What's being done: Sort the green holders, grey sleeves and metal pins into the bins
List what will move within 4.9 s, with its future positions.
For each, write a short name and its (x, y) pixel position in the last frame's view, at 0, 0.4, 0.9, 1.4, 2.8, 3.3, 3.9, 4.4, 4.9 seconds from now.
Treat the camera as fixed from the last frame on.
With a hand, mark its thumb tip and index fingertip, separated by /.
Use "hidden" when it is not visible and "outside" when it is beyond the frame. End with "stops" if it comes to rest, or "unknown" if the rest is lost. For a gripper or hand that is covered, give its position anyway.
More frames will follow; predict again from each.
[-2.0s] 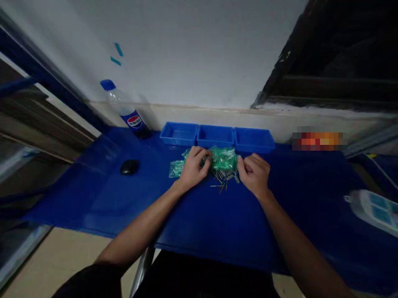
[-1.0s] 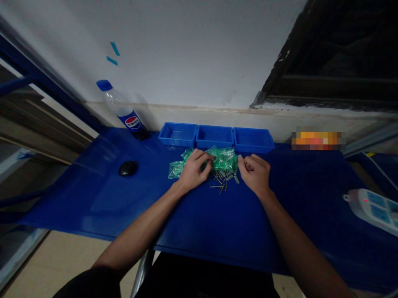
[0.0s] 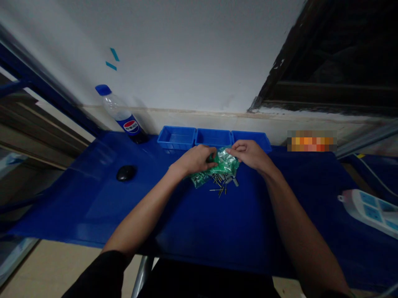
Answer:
small green plastic packet: (225, 156) (226, 151) (195, 130) (180, 138) (180, 138) hidden hidden hidden hidden
small green plastic packet: hidden hidden hidden hidden (225, 149) (191, 133) (182, 138) stops
small green plastic packet: hidden hidden hidden hidden hidden hidden (227, 163) (228, 161) (234, 152)
left hand: (215, 165)/(214, 161) (226, 157)/(218, 158) (194, 132)/(198, 127) (209, 153)/(213, 150) (227, 154)/(228, 141) (191, 134)/(196, 132) (219, 171)/(224, 164) (218, 170)/(222, 162) (231, 155)/(231, 147)
right hand: (225, 151)/(232, 154) (231, 151)/(234, 150) (229, 153)/(231, 153) (231, 161)/(234, 156) (229, 155)/(233, 154) (228, 156)/(230, 154) (232, 162)/(232, 160) (237, 156)/(235, 153) (240, 147)/(240, 145)

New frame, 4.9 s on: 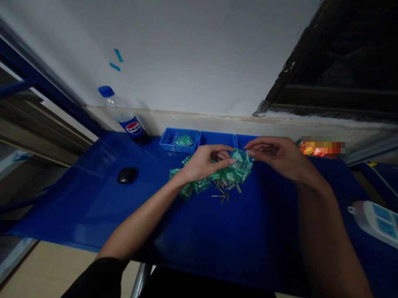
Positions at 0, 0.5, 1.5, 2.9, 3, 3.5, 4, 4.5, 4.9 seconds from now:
small green plastic packet: (239, 159) (202, 137) (183, 141) hidden hidden hidden hidden hidden hidden
small green plastic packet: hidden (248, 177) (244, 167) (191, 132) (186, 138) (180, 140) (180, 140) (180, 140) hidden
small green plastic packet: hidden hidden hidden hidden (230, 174) (230, 175) (232, 159) (229, 155) (185, 138)
left hand: (236, 161)/(235, 153) (200, 141)/(205, 135) (236, 167)/(235, 161) (190, 136)/(193, 130) (185, 137)/(189, 128) (210, 155)/(214, 151) (229, 163)/(227, 158) (228, 160)/(226, 152) (187, 137)/(189, 133)
right hand: (245, 153)/(245, 151) (241, 160)/(242, 156) (246, 164)/(250, 166) (225, 165)/(228, 159) (220, 168)/(224, 161) (230, 176)/(227, 165) (233, 161)/(235, 158) (231, 157)/(234, 150) (219, 166)/(220, 158)

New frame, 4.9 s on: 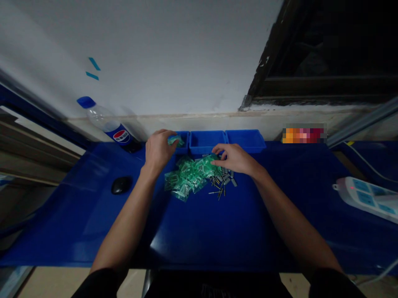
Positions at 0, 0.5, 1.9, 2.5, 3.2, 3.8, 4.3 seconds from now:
small green plastic packet: hidden (205, 163) (177, 142) (173, 143) (173, 143) (173, 143) hidden
small green plastic packet: hidden hidden hidden (209, 165) (207, 163) (204, 152) (197, 139)
left hand: (177, 139)/(178, 135) (198, 168)/(201, 157) (178, 142)/(181, 137) (203, 172)/(206, 160) (201, 167)/(204, 160) (202, 156)/(204, 153) (195, 141)/(194, 144)
right hand: (211, 163)/(212, 156) (209, 167)/(211, 162) (213, 176)/(211, 160) (214, 173)/(210, 160) (214, 164)/(205, 162) (211, 150)/(206, 152) (210, 152)/(213, 147)

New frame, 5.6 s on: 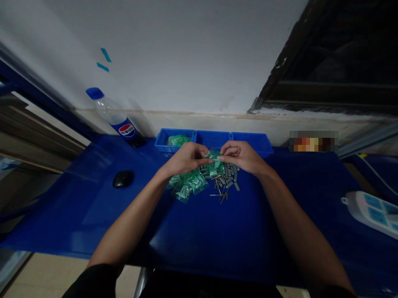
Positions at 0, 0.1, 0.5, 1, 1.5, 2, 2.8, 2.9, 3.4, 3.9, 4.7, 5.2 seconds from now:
small green plastic packet: (213, 157) (214, 156) (185, 142) (179, 140) (179, 140) (179, 140) hidden hidden hidden hidden hidden hidden
small green plastic packet: hidden hidden (216, 166) (215, 166) (218, 165) (216, 157) (186, 137) (185, 139) (179, 139) (179, 139) hidden hidden
small green plastic packet: hidden hidden hidden hidden hidden hidden hidden (191, 168) (191, 168) (194, 167) (187, 137) (188, 136)
left hand: (215, 163)/(211, 164) (214, 161)/(213, 160) (181, 141)/(186, 140) (206, 156)/(210, 153) (214, 161)/(216, 151) (219, 158)/(213, 155) (188, 138)/(193, 136) (180, 137)/(187, 134) (194, 162)/(198, 156) (194, 166)/(199, 162) (184, 139)/(189, 137) (186, 147)/(193, 145)
right hand: (218, 160)/(221, 156) (218, 158)/(220, 154) (218, 168)/(216, 159) (221, 166)/(215, 161) (221, 161)/(218, 158) (222, 154)/(220, 144) (218, 156)/(219, 154) (218, 157)/(219, 155) (224, 159)/(219, 157) (219, 162)/(215, 159) stops

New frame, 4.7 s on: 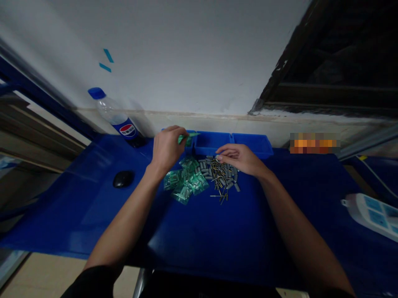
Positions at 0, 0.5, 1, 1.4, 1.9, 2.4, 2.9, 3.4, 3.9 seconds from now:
small green plastic packet: (198, 183) (198, 183) (199, 182) (205, 174) (204, 155) (180, 140) (179, 140) hidden hidden
small green plastic packet: (172, 180) (172, 180) (172, 180) (172, 180) (172, 180) (172, 180) (172, 180) (181, 161) (201, 156)
left hand: (185, 139)/(190, 137) (187, 147)/(193, 145) (192, 182)/(202, 173) (202, 169)/(203, 169) (201, 159)/(204, 153) (166, 147)/(176, 140) (179, 177)/(190, 164) (189, 159)/(197, 152) (201, 159)/(200, 152)
right hand: (217, 159)/(216, 156) (217, 159)/(216, 157) (217, 160)/(216, 158) (215, 164)/(213, 161) (208, 160)/(209, 155) (204, 156)/(203, 153) (205, 163)/(203, 163) (199, 171)/(198, 159) (206, 157)/(208, 156)

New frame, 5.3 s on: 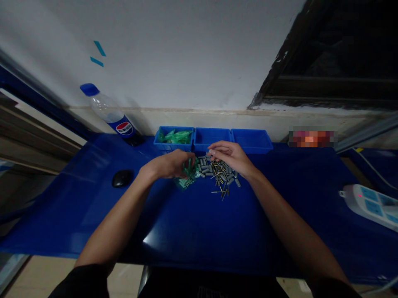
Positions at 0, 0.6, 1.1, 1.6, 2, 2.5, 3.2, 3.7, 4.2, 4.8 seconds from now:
small green plastic packet: (187, 176) (204, 158) (174, 137) (175, 136) hidden hidden hidden hidden hidden hidden
small green plastic packet: hidden (190, 169) (190, 169) (190, 169) (193, 166) (203, 156) (179, 136) (183, 136) (179, 134) (179, 134)
small green plastic packet: hidden hidden hidden hidden hidden (188, 162) (188, 162) (188, 162) (189, 163) (203, 155)
left hand: (184, 177)/(192, 169) (201, 159)/(200, 154) (164, 135)/(170, 131) (187, 164)/(188, 156) (186, 168)/(188, 165) (200, 157)/(200, 153) (169, 136)/(174, 131) (180, 142)/(187, 135) (184, 168)/(194, 159) (201, 159)/(205, 152)
right hand: (210, 153)/(209, 151) (208, 161)/(209, 159) (208, 156)/(207, 155) (209, 156)/(208, 156) (208, 157)/(207, 156) (205, 161)/(208, 160) (207, 156)/(208, 156) (207, 156)/(208, 156) (208, 156)/(208, 156) (207, 160)/(208, 157)

